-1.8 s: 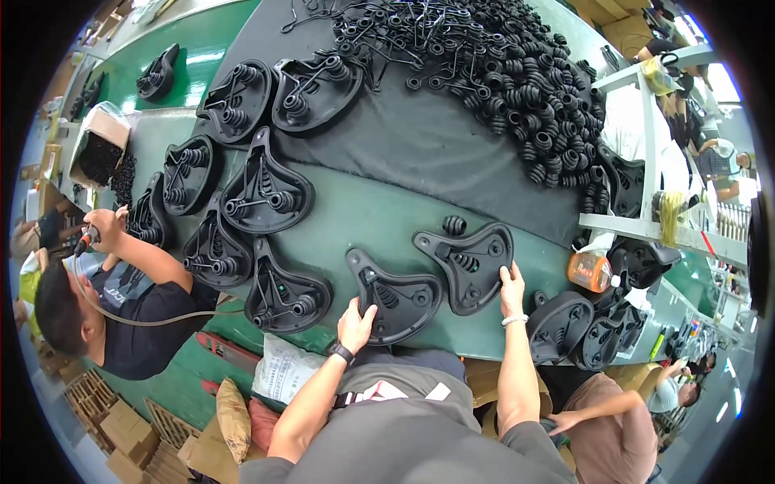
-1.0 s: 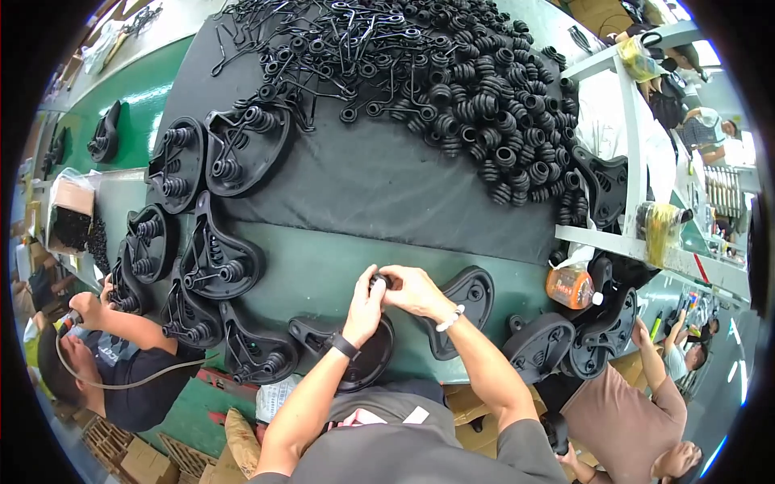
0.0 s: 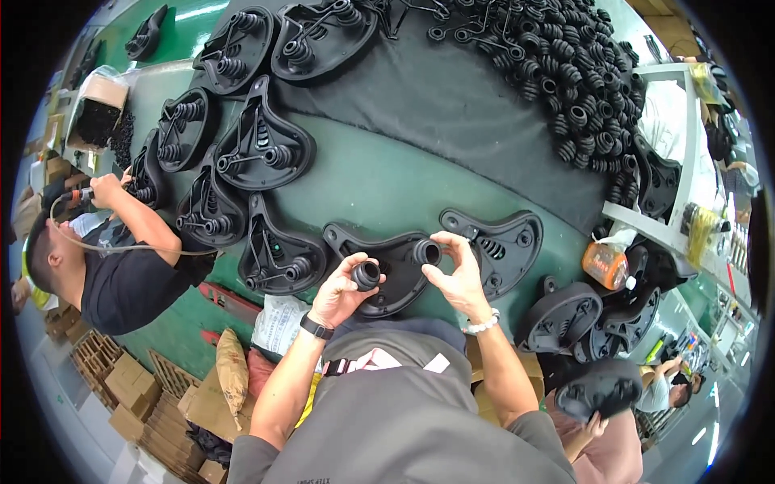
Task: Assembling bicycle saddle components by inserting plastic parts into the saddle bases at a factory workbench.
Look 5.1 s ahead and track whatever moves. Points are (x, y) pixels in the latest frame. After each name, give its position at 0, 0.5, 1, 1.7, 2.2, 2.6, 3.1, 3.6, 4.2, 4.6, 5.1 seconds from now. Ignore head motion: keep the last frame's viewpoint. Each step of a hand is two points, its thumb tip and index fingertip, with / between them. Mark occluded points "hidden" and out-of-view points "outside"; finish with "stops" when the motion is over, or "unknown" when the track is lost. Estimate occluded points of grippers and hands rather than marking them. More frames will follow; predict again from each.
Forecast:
black saddle base: (385, 269) (381, 262) (383, 267) (396, 269) (394, 255) (394, 255) (394, 255) (394, 255) (394, 255) (393, 255) (403, 254)
black ribbed plastic spring: (366, 275) (375, 296) (395, 299) (395, 299) (395, 299) (395, 299) (395, 299) (395, 299) hidden hidden hidden
black wire saddle rail: hidden hidden hidden (442, 38) (418, 154) stops
bunch of black wire rails: outside outside outside outside outside outside (449, 1) (456, 103) (447, 115) stops
black wire saddle rail: hidden hidden hidden hidden hidden hidden hidden hidden (400, 332) (384, 269) (374, 251)
left hand: (355, 286)/(363, 255) (382, 317)/(389, 294) (371, 272)/(358, 273) (379, 285)/(364, 288) (411, 55)/(371, 33) (430, 13)/outside (445, 25)/(406, 14) (414, 140)/(391, 129) (382, 333)/(396, 300) (341, 251)/(355, 219) (343, 248)/(361, 219)
right hand: (424, 269)/(437, 237) (407, 270)/(411, 250) (400, 268)/(405, 241) (444, 46)/(444, 67) (496, 53)/(518, 44) outside outside/(518, 15) (493, 99)/(521, 95) (410, 325)/(396, 289) (395, 282)/(397, 268) (373, 261)/(377, 242)

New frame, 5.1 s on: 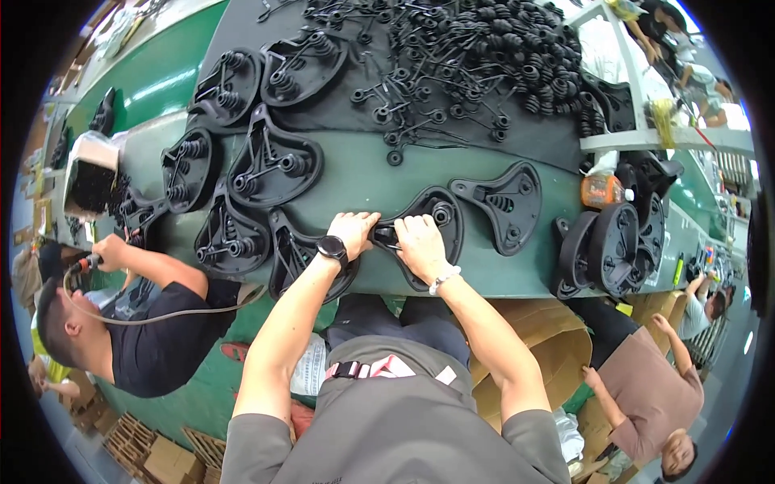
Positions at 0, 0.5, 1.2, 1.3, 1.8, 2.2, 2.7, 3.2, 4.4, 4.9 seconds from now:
black saddle base: (424, 232) (415, 238) (417, 239) (417, 239) (422, 239) (411, 238) (424, 231) (269, 132) (185, 174) (185, 174)
black ribbed plastic spring: hidden (425, 270) (421, 272) (420, 272) (417, 272) (421, 272) (437, 269) (275, 188) hidden hidden
black ribbed plastic spring: (441, 214) (440, 211) (436, 215) (435, 214) (436, 212) (429, 220) (452, 216) (292, 107) hidden hidden
black wire saddle rail: (397, 237) (400, 240) (404, 256) (405, 256) (400, 255) (395, 246) (419, 235) (273, 136) (181, 173) (181, 173)
left hand: (366, 246)/(376, 214) (450, 223)/(440, 197) (437, 227)/(429, 203) (437, 226)/(429, 201) (439, 217)/(429, 190) (399, 260)/(362, 250) (429, 248)/(391, 250) (248, 161)/(226, 167) (331, 225)/(320, 207) (438, 213)/(451, 183)
right hand: (400, 243)/(399, 223) (416, 276)/(439, 263) (413, 280)/(428, 266) (412, 279)/(427, 265) (413, 278)/(443, 260) (424, 239)/(459, 218) (444, 228)/(467, 208) (292, 120)/(324, 101) (373, 161)/(387, 147) (504, 204)/(523, 202)

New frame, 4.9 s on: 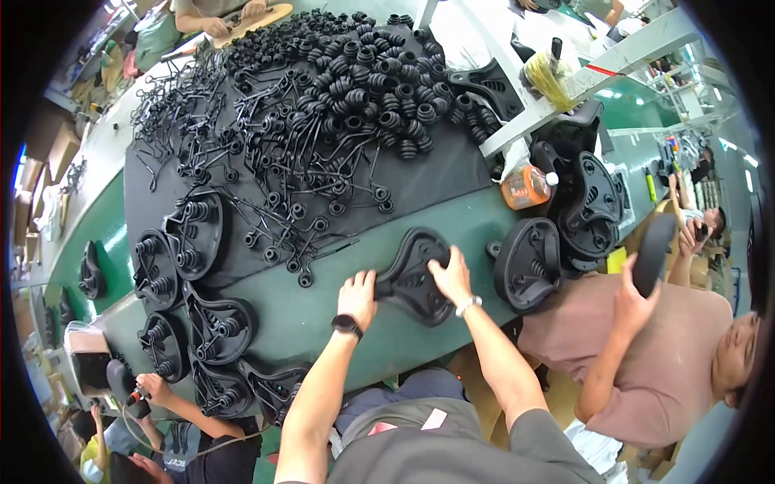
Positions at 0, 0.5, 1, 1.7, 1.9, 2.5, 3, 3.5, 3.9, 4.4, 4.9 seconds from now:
black saddle base: (415, 276) (379, 323) (387, 318) (405, 322) stops
black ribbed plastic spring: hidden hidden (423, 180) (382, 338) (377, 338) (401, 327) (422, 314) (428, 339) (427, 341) (425, 343) (404, 320)
black ribbed plastic spring: hidden hidden (436, 167) (410, 305) (418, 302) (437, 311) (449, 311) (447, 310) (442, 310) stops
left hand: (372, 302)/(371, 271) (338, 358)/(329, 331) (341, 341)/(328, 316) (360, 328)/(375, 329) (352, 328)/(370, 326) (372, 316)/(397, 315) (390, 307)/(407, 307) (406, 321)/(420, 313) (450, 335)/(449, 309) (404, 323)/(419, 315) (408, 323)/(385, 302)
right hand: (431, 262)/(452, 246) (403, 120)/(433, 108) (421, 181)/(426, 172) (401, 313)/(405, 302) (410, 315)/(412, 304) (426, 323)/(442, 293) (455, 311)/(446, 299) (455, 302)/(436, 311) (454, 300)/(437, 307) (451, 301)/(431, 310) (428, 327)/(442, 302)

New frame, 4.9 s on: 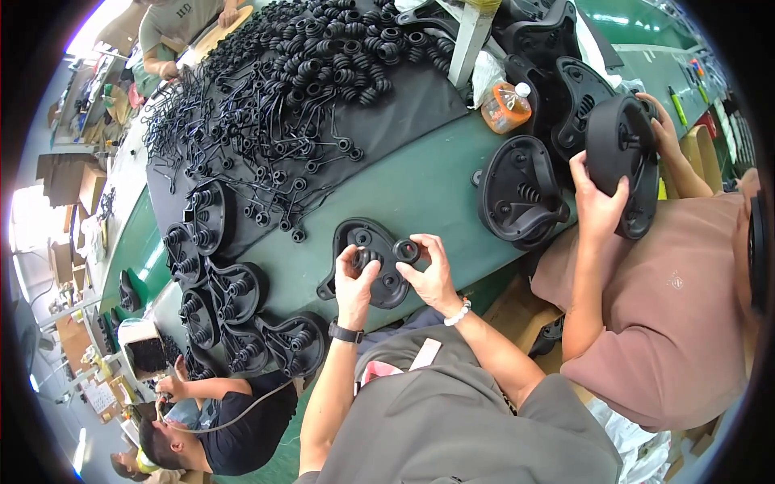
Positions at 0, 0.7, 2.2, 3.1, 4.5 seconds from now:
black saddle base: (369, 261) (369, 261) (318, 270) (363, 271) (358, 262)
black ribbed plastic spring: (362, 258) (343, 267) hidden (357, 242) (357, 242)
black ribbed plastic spring: (406, 250) (390, 283) hidden (386, 283) hidden
black wire saddle rail: hidden hidden (255, 207) (233, 229) (349, 281)
left hand: (375, 262)/(356, 244) (355, 270)/(335, 257) (266, 207)/(260, 210) (238, 240)/(228, 234) (348, 300)/(330, 272)
right hand: (398, 266)/(411, 238) (391, 295)/(389, 271) (324, 266)/(332, 252) (327, 297)/(332, 286) (359, 283)/(353, 272)

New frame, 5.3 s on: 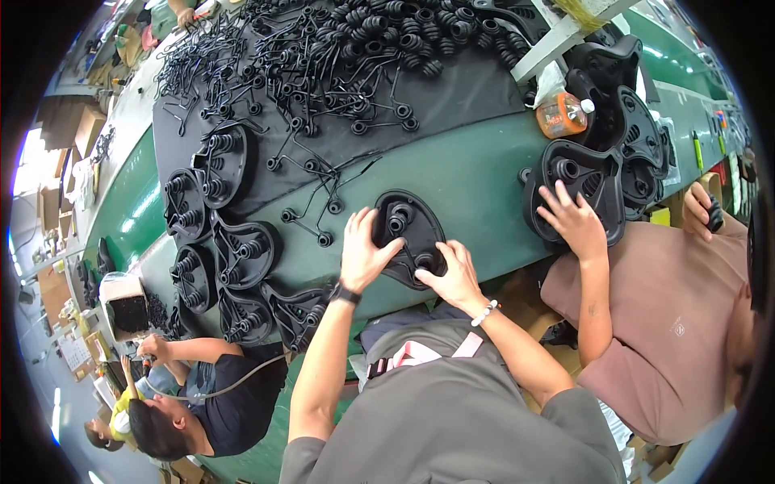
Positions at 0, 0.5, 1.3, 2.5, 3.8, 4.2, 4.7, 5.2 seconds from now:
black saddle base: (406, 240) (401, 236) (402, 242) (391, 247) (255, 261) (274, 305) (318, 288) (356, 304)
black ribbed plastic spring: (398, 218) (398, 210) (401, 217) (383, 224) (261, 231) (268, 279) (308, 269) (354, 282)
black ribbed plastic spring: (425, 261) (419, 263) (426, 265) (417, 262) hidden (294, 332) (323, 328) (361, 345)
black wire saddle rail: (402, 248) (404, 241) (402, 250) (385, 258) (245, 268) (259, 313) (300, 299) (344, 317)
left hand: (397, 243)/(371, 211) (407, 211)/(390, 203) (416, 218)/(392, 202) (368, 286)/(333, 273) (262, 273)/(265, 263) (262, 315)/(275, 309) (281, 307)/(304, 289) (320, 322)/(342, 301)
right hand: (419, 276)/(440, 244) (407, 272)/(423, 254) (418, 271)/(450, 238) (407, 270)/(435, 232) (297, 291)/(315, 249) (315, 294)/(329, 275) (364, 279)/(371, 259) (587, 261)/(560, 226)

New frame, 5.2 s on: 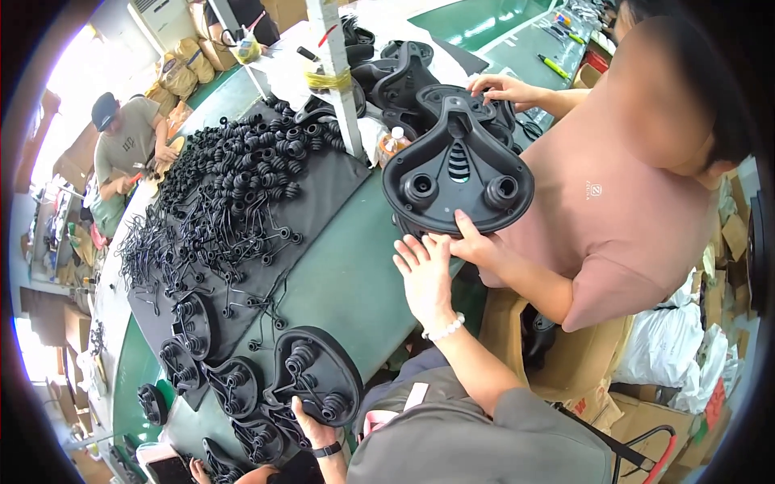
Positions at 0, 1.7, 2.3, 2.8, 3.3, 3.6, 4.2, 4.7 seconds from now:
black saddle base: (315, 376) (275, 414) (211, 425) (211, 412) (199, 409) stops
black saddle base: (458, 173) (349, 315) (344, 317) (344, 317) (344, 317) (344, 317) (344, 317) (356, 314)
black ribbed plastic spring: (299, 358) (270, 383) (192, 406) (195, 408) hidden hidden hidden hidden
black ribbed plastic spring: (333, 407) (314, 423) (224, 418) (228, 417) hidden hidden hidden hidden
black wire saddle rail: (304, 386) (269, 422) (205, 425) (208, 417) (196, 411) stops
black wire saddle rail: (268, 338) (268, 338) (268, 338) (268, 338) (268, 338) (272, 339) (352, 318) (339, 340)
left hand: (293, 399)/(306, 380) (278, 425)/(280, 415) (205, 428)/(212, 419) (209, 430)/(215, 420) (283, 344)/(258, 333) (280, 351)/(264, 347) (343, 360)/(328, 343) (338, 357)/(323, 333)
right hand: (446, 239)/(422, 232) (395, 300)/(397, 306) (422, 310)/(428, 308) (382, 335)/(393, 330) (307, 382)/(313, 379) (347, 369)/(352, 366) (360, 331)/(354, 312) (344, 338)/(340, 332)

